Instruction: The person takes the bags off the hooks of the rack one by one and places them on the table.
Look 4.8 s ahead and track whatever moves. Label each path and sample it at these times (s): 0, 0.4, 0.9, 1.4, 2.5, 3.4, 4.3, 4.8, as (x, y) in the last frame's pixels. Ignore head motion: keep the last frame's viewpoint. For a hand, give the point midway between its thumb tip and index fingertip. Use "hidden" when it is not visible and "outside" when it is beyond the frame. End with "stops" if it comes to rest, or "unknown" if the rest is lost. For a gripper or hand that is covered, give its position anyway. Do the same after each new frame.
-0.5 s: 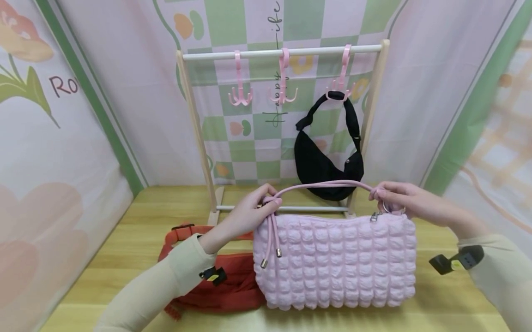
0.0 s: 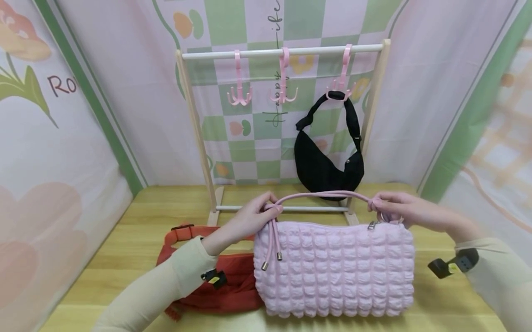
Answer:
pink quilted handbag: (334, 268) (332, 271) (330, 273) (329, 272) (328, 273) (326, 275) stops
left hand: (292, 209) (292, 212) (292, 214) (292, 214) (291, 217) (291, 222) (293, 225) (292, 226)
right hand: (386, 208) (383, 212) (380, 214) (377, 214) (372, 217) (371, 221) (372, 230) (372, 231)

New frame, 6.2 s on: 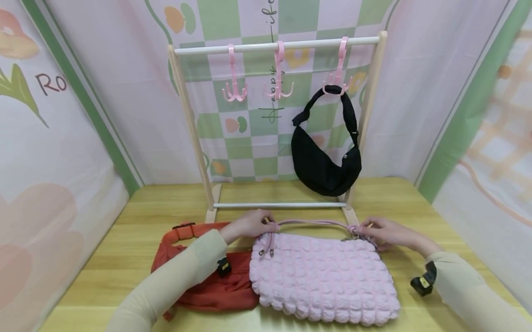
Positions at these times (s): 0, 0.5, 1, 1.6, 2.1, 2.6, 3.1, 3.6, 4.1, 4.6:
left hand: (288, 228) (289, 226) (287, 226) (287, 217) (291, 194) (293, 168) (298, 150) (300, 139) (299, 132) (295, 126)
right hand: (369, 230) (370, 230) (374, 229) (379, 220) (376, 202) (374, 178) (373, 159) (370, 140) (370, 122) (373, 107)

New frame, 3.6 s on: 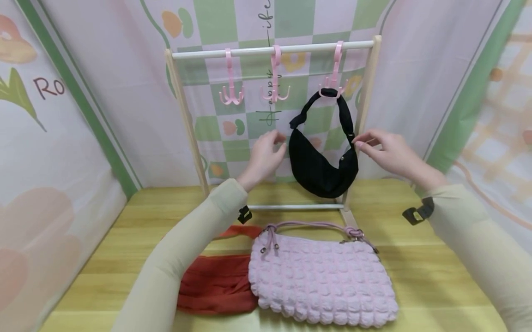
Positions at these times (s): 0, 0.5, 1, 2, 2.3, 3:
left hand: (297, 141) (296, 134) (292, 128) (302, 119) (303, 118) (309, 114)
right hand: (366, 142) (366, 124) (368, 109) (369, 76) (369, 71) (366, 57)

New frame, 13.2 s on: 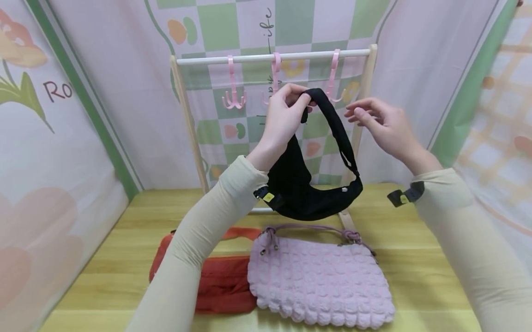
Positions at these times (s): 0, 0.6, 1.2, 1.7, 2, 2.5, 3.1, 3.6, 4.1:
black crescent shoulder bag: (304, 197) (303, 204) (306, 207) (311, 210) (316, 212) (319, 215) (319, 214) (318, 215) (320, 210)
left hand: (322, 94) (320, 103) (317, 110) (315, 119) (315, 125) (312, 134) (304, 141) (297, 142) (288, 142)
right hand: (362, 111) (348, 138) (344, 149) (353, 145) (358, 142) (360, 142) (360, 145) (359, 147) (365, 145)

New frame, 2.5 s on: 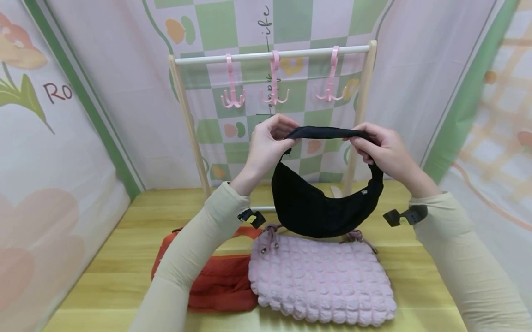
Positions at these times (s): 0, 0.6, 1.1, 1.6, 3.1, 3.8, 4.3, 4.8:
black crescent shoulder bag: (319, 213) (319, 212) (318, 213) (320, 208) (327, 206) (324, 204) stops
left hand: (311, 132) (303, 140) (296, 140) (287, 140) (290, 149) (287, 149) (287, 149) (284, 143)
right hand: (360, 139) (360, 142) (358, 144) (365, 142) (382, 147) (384, 148) (391, 146) (397, 144)

